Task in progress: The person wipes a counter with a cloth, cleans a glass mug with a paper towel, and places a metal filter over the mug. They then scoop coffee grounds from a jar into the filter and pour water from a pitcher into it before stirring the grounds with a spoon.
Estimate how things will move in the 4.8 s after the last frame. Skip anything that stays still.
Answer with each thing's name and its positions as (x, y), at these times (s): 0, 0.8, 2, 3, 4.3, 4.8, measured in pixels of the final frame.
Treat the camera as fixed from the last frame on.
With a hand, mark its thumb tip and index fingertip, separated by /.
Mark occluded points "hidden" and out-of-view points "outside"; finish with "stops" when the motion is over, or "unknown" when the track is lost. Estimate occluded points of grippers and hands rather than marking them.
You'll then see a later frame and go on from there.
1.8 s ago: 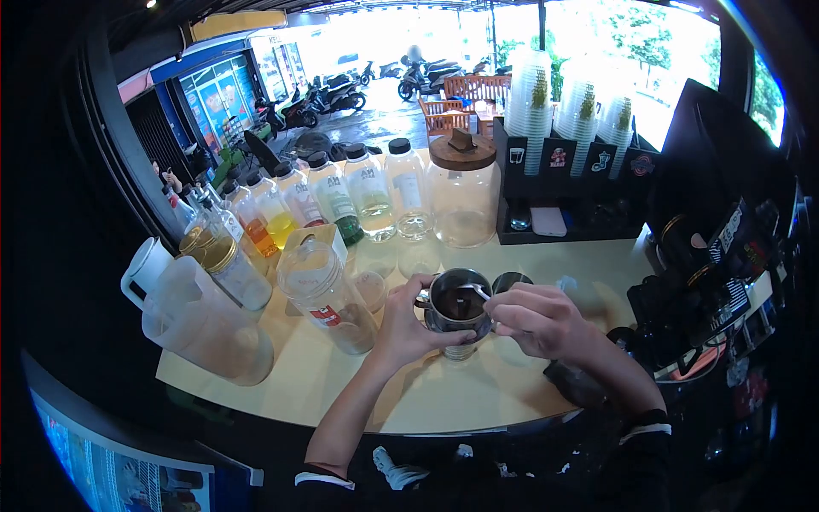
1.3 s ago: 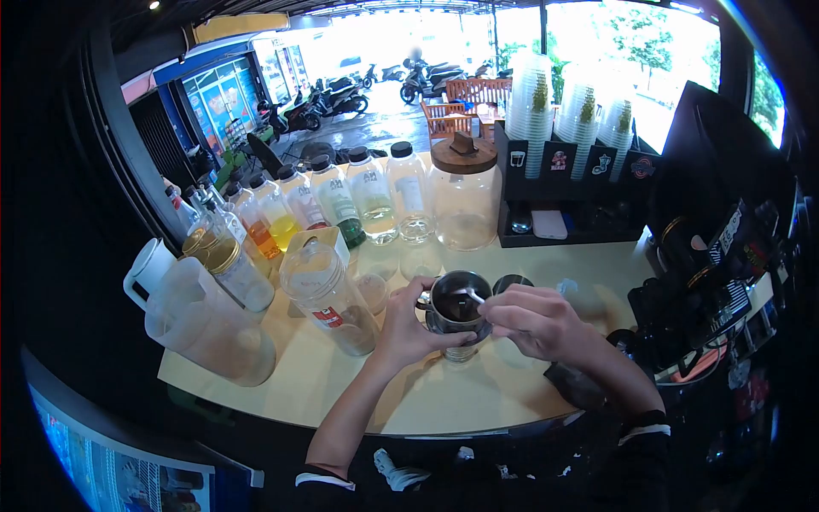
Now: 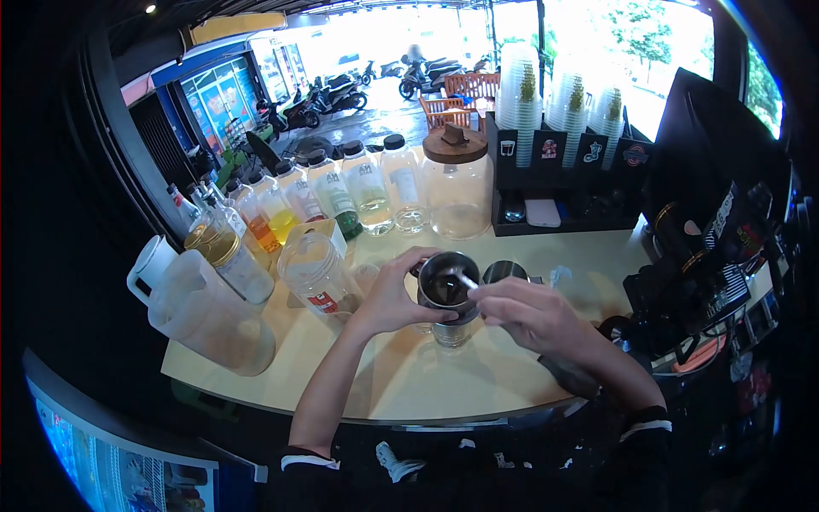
metal coffee drip filter: (448, 287) (455, 282) (455, 283) (455, 278) (449, 283) (431, 288)
long metal spoon: (470, 283) (478, 281) (490, 271) (484, 271) (463, 295) (437, 300)
left hand: (452, 313)/(444, 252) (446, 310)/(455, 244) (445, 318)/(465, 249) (457, 306)/(446, 241) (452, 313)/(441, 245) (435, 317)/(423, 250)
right hand: (481, 331)/(480, 309) (501, 314)/(498, 300) (539, 242)/(515, 248) (509, 292)/(505, 279) (482, 331)/(483, 315) (457, 334)/(460, 319)

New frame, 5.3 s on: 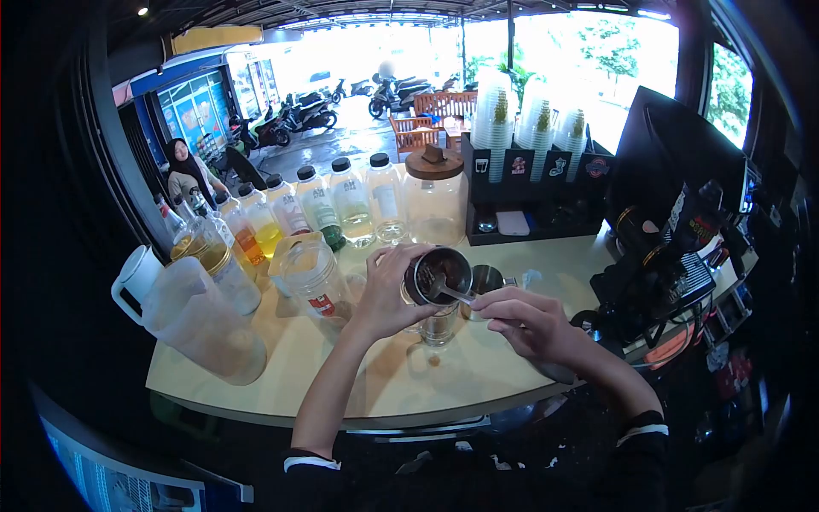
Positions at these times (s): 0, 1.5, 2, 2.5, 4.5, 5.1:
long metal spoon: (466, 298) (448, 267) (430, 245) (402, 257) stops
small stainless steel pitcher: (484, 287) (484, 287) (484, 287) (491, 286) (465, 238) (470, 240)
left hand: (440, 304)/(432, 245) (443, 291)/(424, 236) (437, 253)/(441, 238) (405, 248)/(397, 243) (399, 255)/(392, 252) (404, 255)/(396, 252)
right hand: (486, 321)/(485, 308) (460, 270)/(457, 262) (504, 257)/(500, 247) (507, 274)/(508, 281) (459, 222)/(473, 213) (461, 226)/(482, 217)

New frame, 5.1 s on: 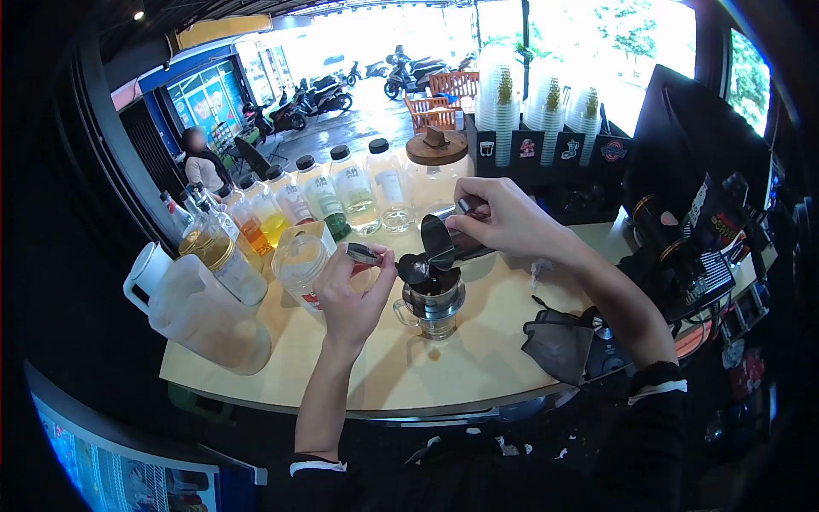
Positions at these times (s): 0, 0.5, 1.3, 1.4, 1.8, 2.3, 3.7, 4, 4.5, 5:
long metal spoon: (386, 261) (381, 262) (378, 264) (378, 264) (381, 264) (381, 271) (390, 261) (396, 264) (414, 267) (450, 254)
small stainless steel pitcher: (454, 238) (463, 239) (446, 236) (451, 234) (458, 240) (429, 247) (489, 266) (482, 271) (466, 262) (466, 262)
left hand: (388, 253)/(379, 249) (382, 252)/(374, 251) (381, 256)/(372, 255) (382, 255)/(374, 255) (384, 257)/(376, 255) (383, 263)/(375, 259) (395, 257)/(384, 249) (401, 260)/(388, 251) (416, 263)/(394, 259) (435, 263)/(414, 246)
right hand: (449, 220)/(474, 210) (457, 217)/(483, 210) (451, 214)/(472, 206) (457, 215)/(476, 206) (465, 218)/(485, 209) (439, 224)/(460, 213) (502, 237)/(506, 247) (499, 245)/(501, 254) (498, 260)/(499, 247) (465, 260)/(448, 239)

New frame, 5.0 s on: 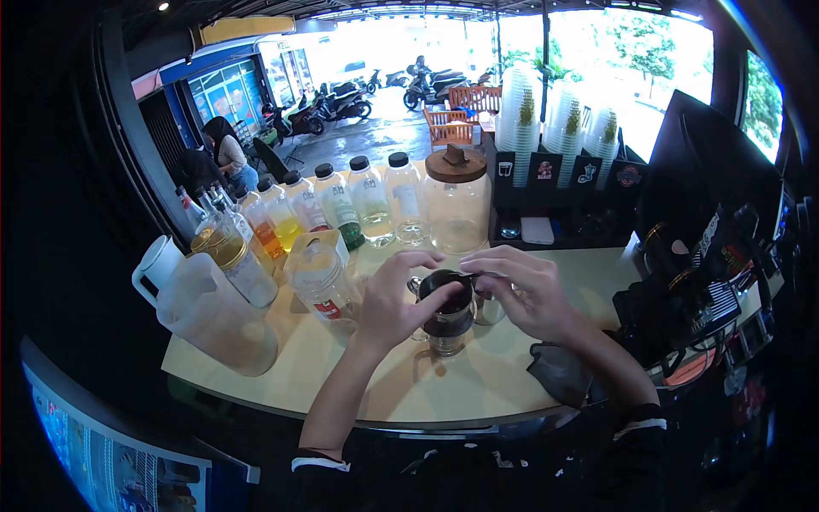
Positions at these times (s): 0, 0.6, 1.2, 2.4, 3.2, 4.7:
long metal spoon: (467, 276) (460, 302) (459, 297) (462, 292) stops
left hand: (451, 283)/(431, 265) (456, 318)/(434, 267) stops
right hand: (481, 282)/(466, 262) (474, 343)/(464, 324) (477, 332)/(468, 316) (476, 313)/(466, 301) stops

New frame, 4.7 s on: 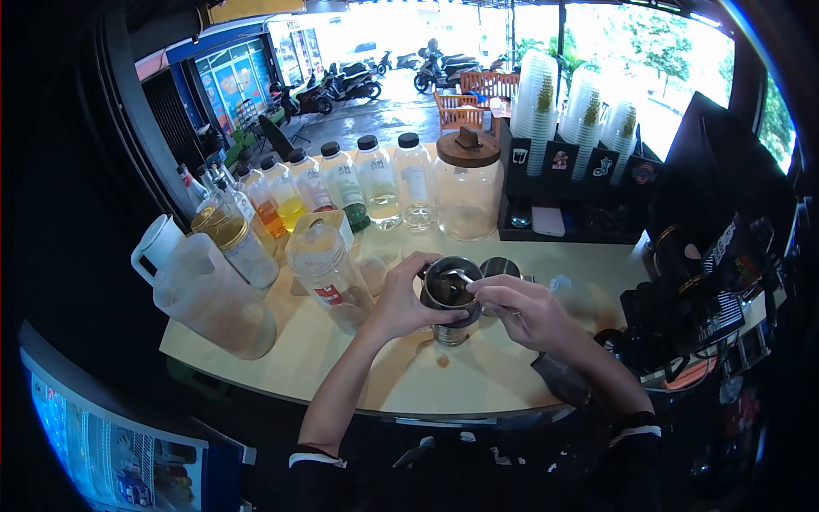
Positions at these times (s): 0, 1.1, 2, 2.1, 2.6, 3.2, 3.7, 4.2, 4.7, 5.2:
long metal spoon: (467, 280) (467, 287) (500, 271) (493, 273) (497, 272) (511, 263) (531, 329) (489, 363) stops
small stainless steel pitcher: (499, 275) (499, 275) (499, 275) (499, 275) (499, 275) (499, 275) (499, 275) (499, 275) (499, 275) (505, 294)
left hand: (460, 312)/(444, 259) (450, 306)/(452, 240) (451, 313)/(465, 251) (453, 314)/(466, 251) (449, 311)/(460, 248) (447, 306)/(453, 245) (455, 298)/(439, 243) (459, 295)/(435, 245) (459, 297)/(434, 248) (455, 303)/(432, 250)
right hand: (488, 303)/(477, 288) (488, 311)/(479, 297) (513, 248)/(499, 256) (505, 246)/(493, 254) (506, 244)/(492, 253) (550, 223)/(535, 224) (539, 333)/(537, 323) (489, 395)/(487, 383) (482, 417)/(484, 390) (522, 279)/(521, 280)

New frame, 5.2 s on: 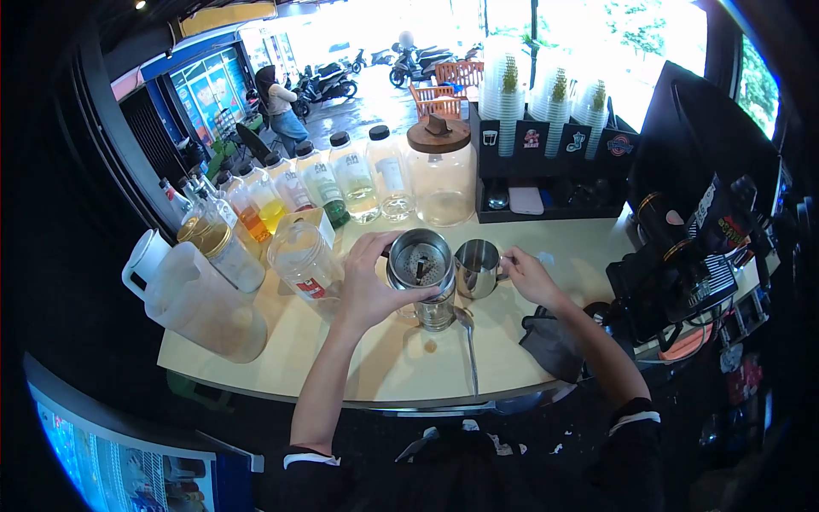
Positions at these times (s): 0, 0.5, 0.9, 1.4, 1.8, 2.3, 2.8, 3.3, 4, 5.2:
small stainless steel pitcher: (476, 269) (493, 230) (472, 210) (440, 211) (443, 211) (448, 212) (437, 221) (448, 218) (438, 223) (459, 224)
left hand: (432, 285)/(404, 235) (435, 286)/(409, 238) (443, 286)/(415, 241) (450, 285)/(420, 240) (451, 286)/(419, 241) (450, 287)/(419, 241) (450, 288)/(418, 243) (448, 287)/(414, 238) (433, 271)/(403, 220) (430, 280)/(409, 225)
right hand: (502, 259)/(502, 260) (516, 214)/(518, 216) (494, 185)/(503, 185) (453, 190)/(469, 181) (454, 188)/(470, 181) (459, 197)/(474, 178) (448, 202)/(464, 188) (457, 198)/(471, 185) (452, 209)/(464, 192) (468, 206)/(485, 195)

